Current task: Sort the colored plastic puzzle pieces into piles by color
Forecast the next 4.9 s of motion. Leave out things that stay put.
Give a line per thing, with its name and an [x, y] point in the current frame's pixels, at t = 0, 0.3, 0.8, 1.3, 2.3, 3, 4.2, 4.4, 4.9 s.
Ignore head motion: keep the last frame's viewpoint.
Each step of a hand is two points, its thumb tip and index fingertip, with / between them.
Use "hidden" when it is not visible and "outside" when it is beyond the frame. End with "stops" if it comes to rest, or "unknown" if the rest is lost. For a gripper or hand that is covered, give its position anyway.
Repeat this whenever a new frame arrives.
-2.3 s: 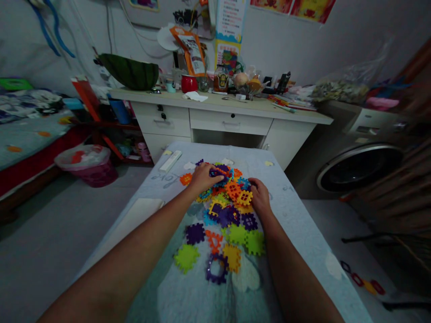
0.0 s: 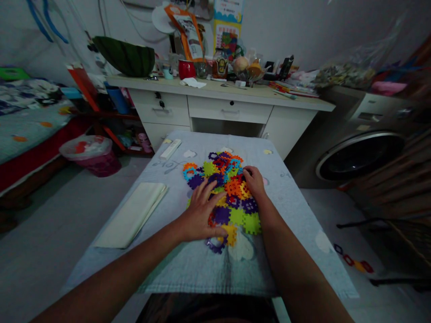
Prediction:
pile of colorful puzzle pieces: [224, 190] [223, 189] [225, 184] [221, 182] [226, 179] [221, 178] [217, 187] stops
left hand: [225, 231]/[225, 192] [226, 247]/[232, 209] [221, 211]/[219, 195] [242, 219]/[240, 192] [224, 170]/[226, 165] [213, 201]/[206, 173] [201, 169]/[199, 162] [200, 169]/[198, 162] [200, 167]/[196, 156]
right hand: [245, 170]/[242, 170] [245, 170]/[242, 171] [242, 172]/[240, 172] [245, 173]/[244, 169] [249, 172]/[249, 167] [239, 178]/[238, 170] [220, 149]/[222, 150] [220, 155]/[220, 154] [222, 147]/[220, 149]

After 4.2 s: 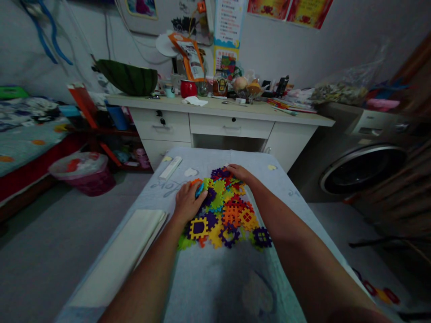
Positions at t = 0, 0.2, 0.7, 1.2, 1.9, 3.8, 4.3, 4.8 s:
small orange square piece: hidden hidden hidden hidden hidden hidden [264, 177] [264, 164]
right hand: [223, 168]/[225, 168] [224, 175]/[223, 173] [226, 166]/[223, 168] [217, 171]/[214, 173] [247, 184]/[245, 181] unknown

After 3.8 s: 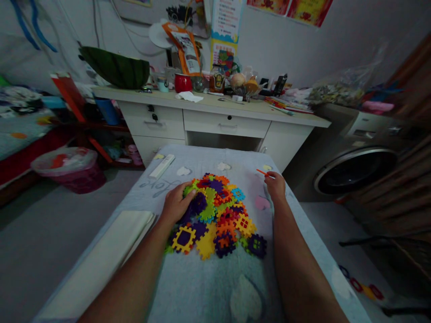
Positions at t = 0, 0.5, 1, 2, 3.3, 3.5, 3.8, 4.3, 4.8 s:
small orange square piece: hidden [259, 177] [260, 164] stops
small blue square piece: [238, 194] [238, 194] [238, 194] [239, 193] [264, 177] stops

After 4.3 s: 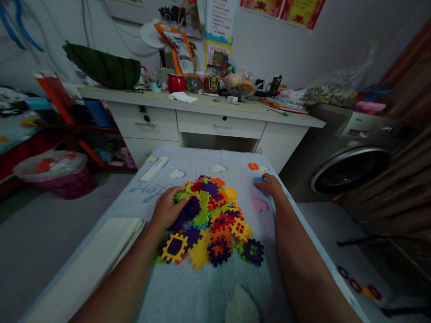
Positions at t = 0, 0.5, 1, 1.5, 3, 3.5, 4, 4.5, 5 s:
solid yellow puzzle piece: [230, 194] [230, 194] [232, 196] [252, 180] [266, 201] [266, 201] hidden hidden hidden
yellow frame puzzle piece: hidden hidden [222, 210] [222, 210] [232, 206] [267, 191] [269, 198] stops
right hand: [255, 183]/[261, 179] [244, 183]/[242, 181] [236, 193]/[233, 192] [257, 178]/[255, 177] [236, 212]/[233, 200] [265, 197]/[268, 191] [270, 200]/[276, 199] [267, 204]/[272, 199] [237, 242]/[242, 222]

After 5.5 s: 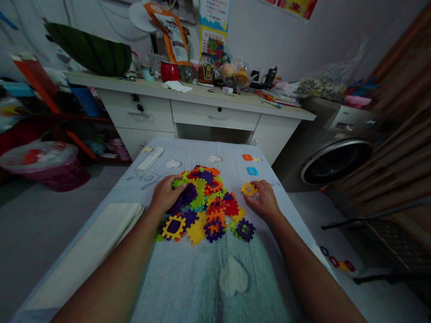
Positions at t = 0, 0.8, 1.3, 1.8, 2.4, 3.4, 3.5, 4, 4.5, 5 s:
red square puzzle piece: [231, 207] [231, 207] [231, 207] [231, 207] [237, 206] [268, 203] [270, 209] [269, 210] stops
yellow square puzzle piece: hidden [239, 213] [239, 213] [239, 213] [239, 213] [239, 213] [239, 213] [239, 213] [238, 212] [244, 205]
right hand: [246, 195]/[249, 186] [250, 187]/[253, 185] [261, 189]/[257, 183] [250, 191]/[248, 189] [242, 202]/[237, 200] [278, 204]/[273, 202] [280, 214]/[273, 209] [273, 218]/[264, 202] [237, 225]/[238, 211] [250, 209]/[247, 206]

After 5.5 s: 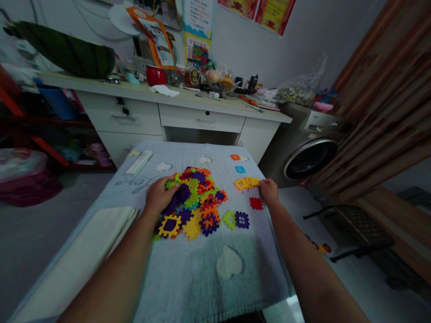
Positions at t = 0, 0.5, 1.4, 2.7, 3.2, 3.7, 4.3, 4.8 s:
purple window puzzle piece: [242, 220] [242, 220] [247, 213] hidden [211, 156] [208, 154] stops
orange lattice puzzle piece: hidden hidden hidden [204, 172] [204, 172] [204, 172] [206, 172] [227, 154]
right hand: [259, 180]/[259, 183] [261, 193]/[260, 192] [248, 213]/[245, 217] unknown

